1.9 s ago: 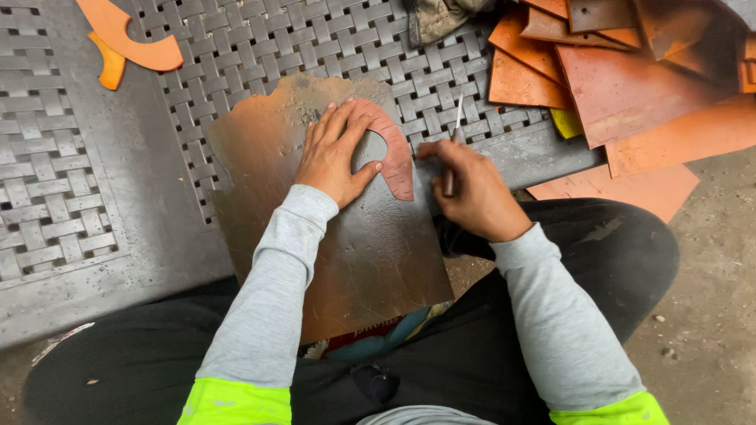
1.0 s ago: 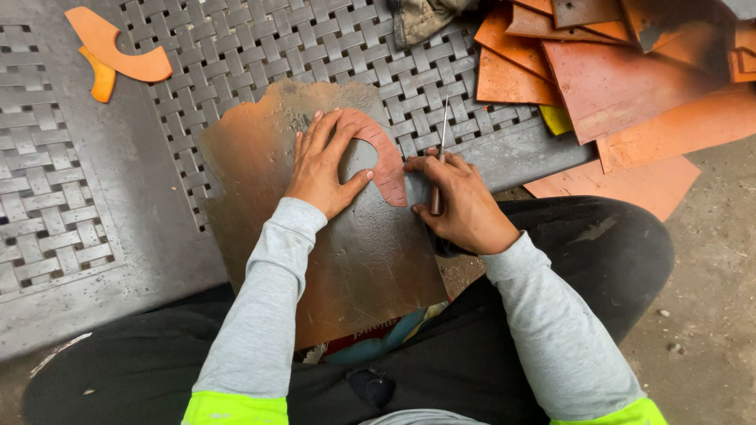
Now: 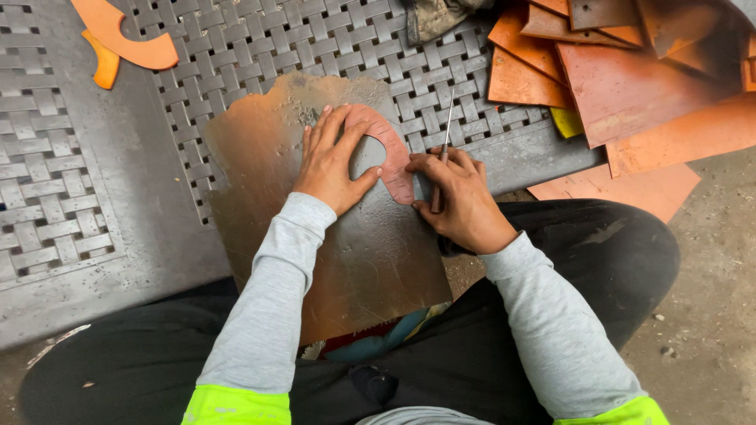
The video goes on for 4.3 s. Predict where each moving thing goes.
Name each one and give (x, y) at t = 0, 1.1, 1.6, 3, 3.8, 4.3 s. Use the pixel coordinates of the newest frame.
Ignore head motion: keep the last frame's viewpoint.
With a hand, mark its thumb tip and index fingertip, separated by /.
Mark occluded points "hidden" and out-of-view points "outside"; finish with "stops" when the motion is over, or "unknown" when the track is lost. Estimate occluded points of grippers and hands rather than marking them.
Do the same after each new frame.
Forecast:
left hand: (376, 175)/(365, 123) (373, 167)/(371, 131) (373, 168)/(370, 134) (372, 156)/(374, 133) (396, 192)/(374, 139) (385, 164)/(374, 136)
right hand: (419, 210)/(411, 170) (420, 204)/(409, 172) (422, 205)/(409, 173) (433, 198)/(417, 165) (422, 206)/(409, 167) (422, 207)/(408, 165)

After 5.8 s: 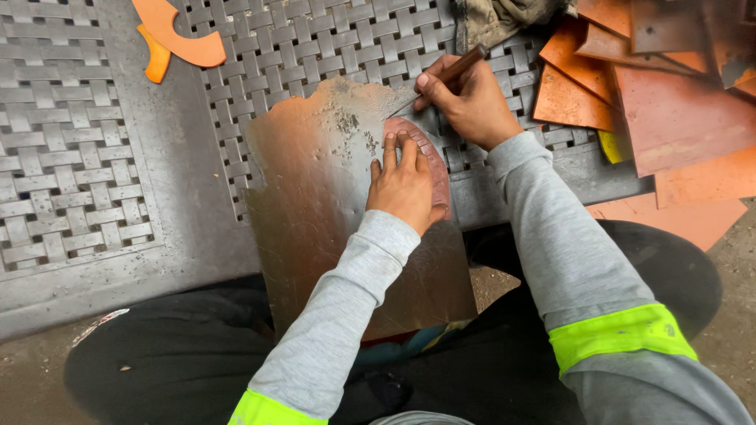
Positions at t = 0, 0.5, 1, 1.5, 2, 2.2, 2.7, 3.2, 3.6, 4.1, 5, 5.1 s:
reddish-pink curved template: (430, 158) (433, 161) (437, 163) (439, 165) (440, 167) (443, 170) (447, 188) (452, 192) (454, 193) (453, 196) (406, 132) (404, 132)
wooden-handled scribing awl: (435, 83) (438, 88) (481, 136) (505, 197) (503, 256) (511, 259) (438, 264) (438, 260) (438, 260) (446, 268) (559, 129) (503, 93)
left hand: (440, 215)/(415, 149) (439, 215)/(417, 154) (445, 212)/(421, 150) (447, 214)/(425, 150) (445, 209)/(425, 147) (445, 209)/(429, 148) (436, 154)/(430, 131) (434, 162)/(434, 129) (434, 162)/(434, 129) (439, 160)/(435, 131) (456, 164)/(431, 147) (459, 167)/(436, 149)
right hand: (420, 80)/(423, 89) (415, 87)/(426, 100) (462, 127)/(474, 139) (486, 180)/(494, 200) (483, 239)/(491, 256) (494, 243)/(499, 247) (427, 252)/(431, 236) (428, 245)/(430, 228) (428, 247)/(430, 224) (434, 255)/(437, 232) (510, 128)/(524, 130) (457, 106)/(468, 102)

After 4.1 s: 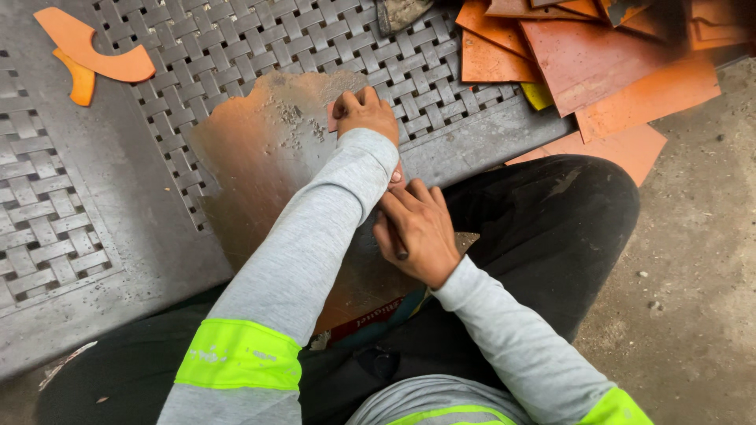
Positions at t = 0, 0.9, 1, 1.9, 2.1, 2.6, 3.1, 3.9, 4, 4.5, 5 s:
reddish-pink curved template: (398, 171) (342, 116) (340, 117) (347, 118) (344, 119) (339, 115) (342, 113) (376, 122) (372, 119) (369, 117) (361, 115)
wooden-handled scribing awl: (393, 234) (461, 80) (406, 55) (304, 60) (316, 39) (351, 61) (411, 85) (392, 141) (385, 143) (384, 140) (377, 139)
left hand: (378, 138)/(369, 111) (394, 139)/(369, 127) (398, 142)/(374, 128) (407, 142)/(380, 115) (400, 131)/(365, 118) (389, 137)/(367, 126) (383, 135)/(367, 125) (394, 171)/(337, 93) (393, 164)/(332, 93) (391, 164)/(336, 97) (397, 180)/(351, 109)
right hand: (380, 224)/(378, 201) (419, 87)/(432, 87) (368, 74)/(378, 70) (294, 81)/(311, 68) (302, 53)/(317, 43) (343, 56)/(349, 61) (388, 86)/(401, 92) (389, 148)/(386, 136) (380, 154)/(378, 139) (380, 153)/(377, 137) (370, 151)/(382, 137)

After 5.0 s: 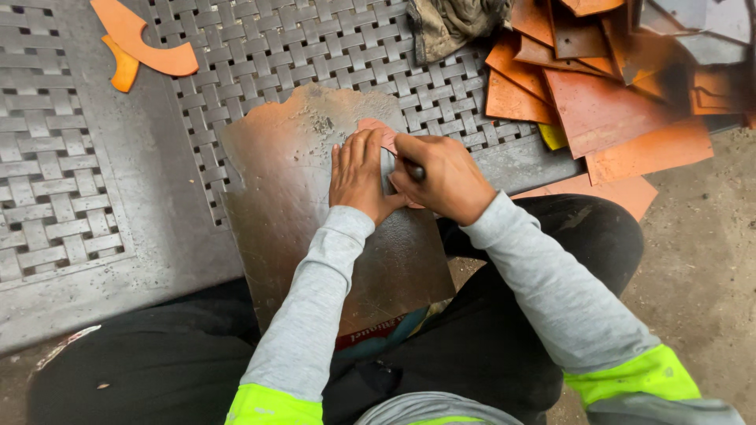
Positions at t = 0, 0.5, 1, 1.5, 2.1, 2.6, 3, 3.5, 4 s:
reddish-pink curved template: (385, 136) (392, 158) (397, 166) (292, 172) (303, 163) (298, 156) (299, 155) (303, 155) (307, 161)
wooden-handled scribing awl: (405, 163) (404, 145) (497, 150) (490, 151) (475, 139) (478, 118) (463, 119) (430, 118) (446, 126)
left hand: (412, 202)/(377, 130) (408, 202)/(377, 137) (379, 159)/(392, 130) (281, 206)/(260, 198) (322, 180)/(297, 184) (326, 171)/(301, 172) (330, 175)/(302, 163) (403, 174)/(363, 123) (313, 204)/(310, 201)
right hand: (397, 174)/(410, 162) (388, 145)/(400, 146) (491, 138)/(491, 144) (480, 141)/(483, 146) (456, 122)/(453, 117) (468, 108)/(458, 93) (446, 120)/(443, 101) (418, 120)/(420, 93) (430, 120)/(429, 97)

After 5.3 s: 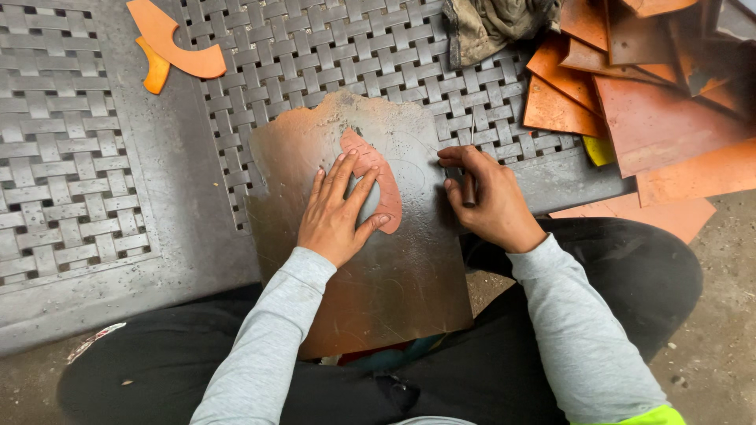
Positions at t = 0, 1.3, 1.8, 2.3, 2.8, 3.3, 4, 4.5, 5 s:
wooden-handled scribing awl: (470, 165) (470, 168) (465, 158) (449, 167) (456, 168) (457, 162) (460, 162) (458, 162) (467, 159)
left hand: (387, 220)/(374, 169) (368, 211)/(358, 162) (293, 167)/(290, 142) (372, 223)/(362, 165) (389, 227)/(367, 172) (395, 225)/(367, 174) (386, 231)/(368, 171) stops
right hand: (452, 186)/(445, 157) (451, 185)/(445, 155) (445, 182)/(438, 152) (435, 190)/(422, 162) (440, 189)/(430, 160) (442, 188)/(429, 158) (445, 187)/(434, 160) (442, 188)/(432, 161) (449, 184)/(439, 152)

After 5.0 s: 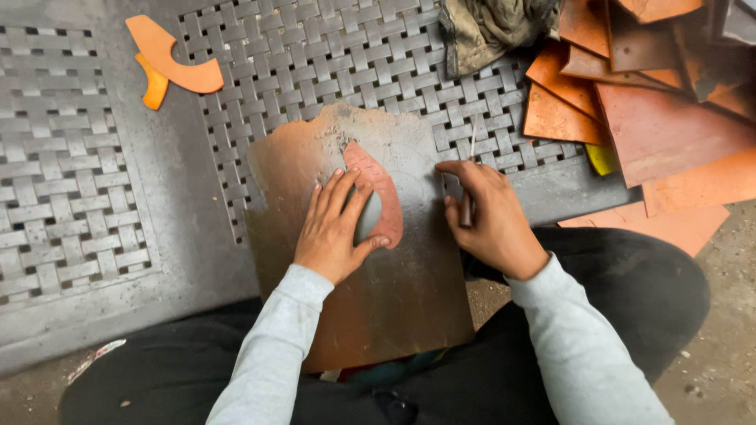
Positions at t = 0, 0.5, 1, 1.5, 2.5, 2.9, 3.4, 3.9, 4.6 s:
reddish-pink curved template: (383, 190) (370, 175) (363, 167) (363, 173) (367, 198) (373, 199) stops
wooden-handled scribing awl: (470, 175) (496, 190) (487, 202) (468, 199) (470, 199) (490, 180) (489, 175) stops
left hand: (385, 243)/(368, 184) (366, 213)/(358, 185) (366, 213)/(351, 176) (383, 223)/(355, 186) (359, 225)/(352, 208) (389, 236)/(372, 184) (387, 229)/(362, 177) (387, 229)/(364, 177) (389, 232)/(370, 180)
right hand: (451, 200)/(440, 168) (474, 215)/(462, 181) (462, 227)/(454, 197) (449, 223)/(438, 190) (455, 213)/(445, 185) (469, 197)/(465, 167) (470, 191)/(465, 164) stops

